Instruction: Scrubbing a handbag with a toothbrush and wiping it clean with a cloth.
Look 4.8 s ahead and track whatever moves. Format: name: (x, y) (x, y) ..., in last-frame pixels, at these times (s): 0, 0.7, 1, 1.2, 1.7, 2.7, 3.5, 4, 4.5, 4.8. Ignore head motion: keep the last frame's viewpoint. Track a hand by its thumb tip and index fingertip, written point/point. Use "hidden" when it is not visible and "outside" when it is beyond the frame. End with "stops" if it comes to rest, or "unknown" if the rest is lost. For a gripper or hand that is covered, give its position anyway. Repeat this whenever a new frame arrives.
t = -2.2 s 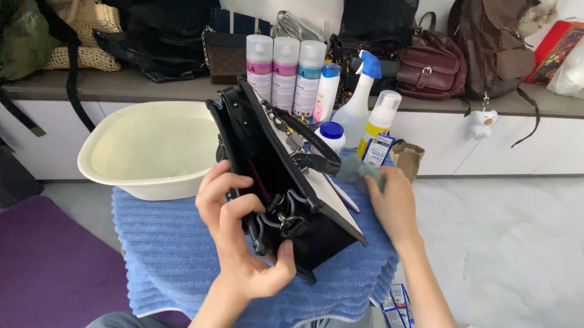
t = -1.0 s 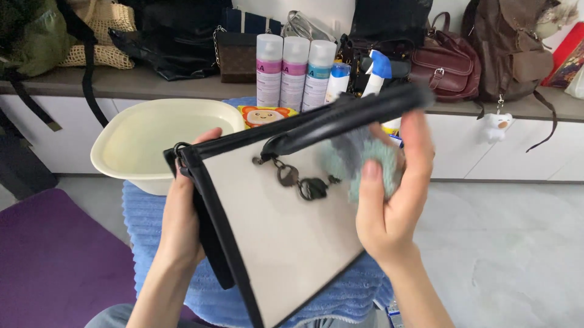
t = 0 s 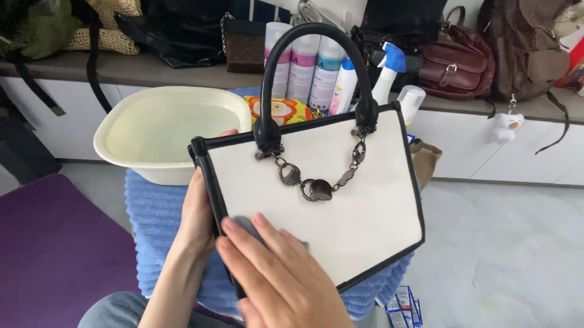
white handbag with black trim: (315, 200) (312, 211) (310, 204) (309, 206) (308, 205) (311, 202) (334, 204) (320, 197) (312, 187) (309, 185)
grey and mint cleaning cloth: (255, 232) (329, 212) (289, 273) (331, 232) (351, 177) (215, 163) (385, 205) (377, 208) (390, 193) (406, 220)
left hand: (218, 161)/(238, 136) (210, 164)/(229, 140) (211, 165)/(229, 151) (207, 166)/(229, 172) (210, 171)/(225, 182) (207, 173)/(227, 160) (242, 117)/(259, 120) (219, 122)/(242, 116) (238, 159)/(224, 108) (232, 157)/(222, 112)
right hand: (242, 285)/(228, 242) (349, 243)/(331, 207) (266, 324)/(252, 291) (352, 255)/(334, 240) (362, 204)/(353, 171) (233, 206)/(204, 158) (391, 229)/(377, 203) (374, 211)/(373, 198) (379, 203)/(392, 193) (391, 222)/(413, 228)

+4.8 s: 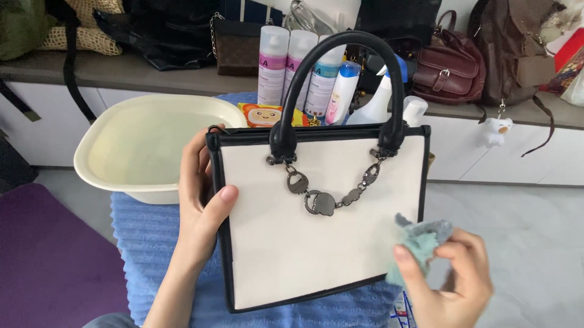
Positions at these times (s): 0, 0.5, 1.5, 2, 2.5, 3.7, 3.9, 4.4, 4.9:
grey and mint cleaning cloth: (416, 244) (476, 262) (391, 163) (317, 255) (293, 216) (265, 241) (306, 255) (366, 234) (244, 212)
left hand: (232, 188)/(216, 131) (229, 185)/(216, 132) (229, 191)/(213, 135) (228, 185)/(211, 135) (225, 182)/(205, 132) (225, 187)/(206, 135) (226, 190)/(209, 135) (229, 194)/(208, 139) (229, 173)/(204, 137)
right hand: (400, 245)/(423, 253) (496, 254)/(528, 254) (362, 218)/(392, 165) outside/(282, 256) (298, 237)/(275, 204) (257, 273)/(226, 251) (297, 276)/(279, 267) (351, 264)/(341, 228) (216, 261)/(207, 210)

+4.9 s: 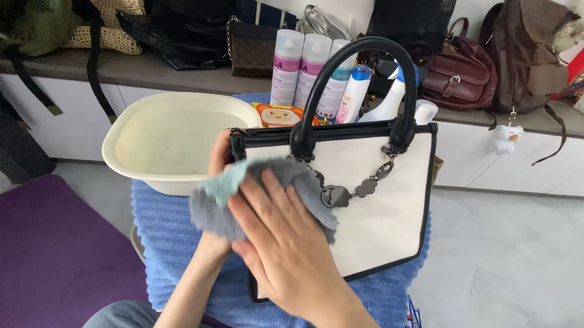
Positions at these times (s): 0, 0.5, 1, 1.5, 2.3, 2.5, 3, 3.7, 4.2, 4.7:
grey and mint cleaning cloth: (263, 200) (261, 209) (269, 260) (257, 167) (264, 261) (266, 180) (288, 227) (392, 208) (287, 247) (358, 244)
left hand: (248, 164)/(226, 130) (236, 157)/(226, 127) (240, 161)/(234, 130) (237, 162)/(234, 130) (240, 161)/(234, 129) (236, 159)/(229, 129) (241, 162)/(232, 130) (243, 163)/(237, 131) (244, 163)/(234, 131) (246, 170)/(243, 139)
right hand: (235, 244)/(229, 196) (222, 257)/(229, 195) (235, 316)/(240, 256) (202, 227)/(223, 150) (231, 311)/(238, 258) (226, 224)/(227, 165) (253, 274)/(276, 210) (365, 233)/(404, 198) (238, 316)/(268, 237) (324, 279)/(350, 232)

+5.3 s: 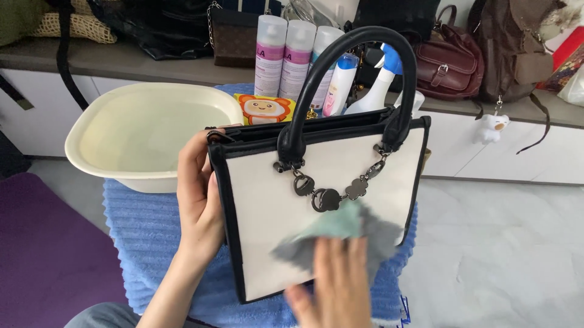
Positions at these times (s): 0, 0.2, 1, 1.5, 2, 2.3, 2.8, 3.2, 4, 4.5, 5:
white handbag with black trim: (319, 208) (321, 208) (320, 206) (328, 212) (320, 209) (318, 206) (321, 211) (325, 221) (325, 221) (322, 214) (321, 214)
grey and mint cleaning cloth: (338, 240) (273, 269) (359, 232) (290, 264) (411, 177) (397, 169) (280, 260) (254, 263) (352, 171) (353, 167) (324, 173)
left hand: (214, 170)/(213, 136) (215, 167)/(215, 135) (216, 167)/(212, 134) (217, 173)/(216, 140) (216, 170)/(215, 138) (214, 169)/(213, 135) (218, 167)/(214, 135) (215, 174)/(216, 140) (217, 178)/(218, 148) (219, 170)/(217, 140) (218, 174)/(216, 142)
right hand: (287, 290)/(322, 233) (244, 305)/(244, 272) (309, 283)/(339, 218) (262, 309)/(270, 263) (395, 209)/(421, 168) (352, 221)/(385, 169) (240, 319)/(247, 258) (251, 295)/(221, 268) (377, 196)/(362, 159) (365, 185)/(362, 158) (347, 183)/(328, 173)

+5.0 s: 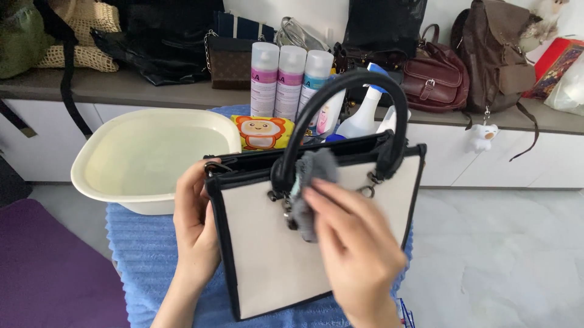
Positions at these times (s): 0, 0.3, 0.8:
grey and mint cleaning cloth: (312, 191) (444, 152) (358, 220)
right hand: (334, 200)/(315, 192) (458, 168)/(456, 147) (331, 254)/(362, 222)

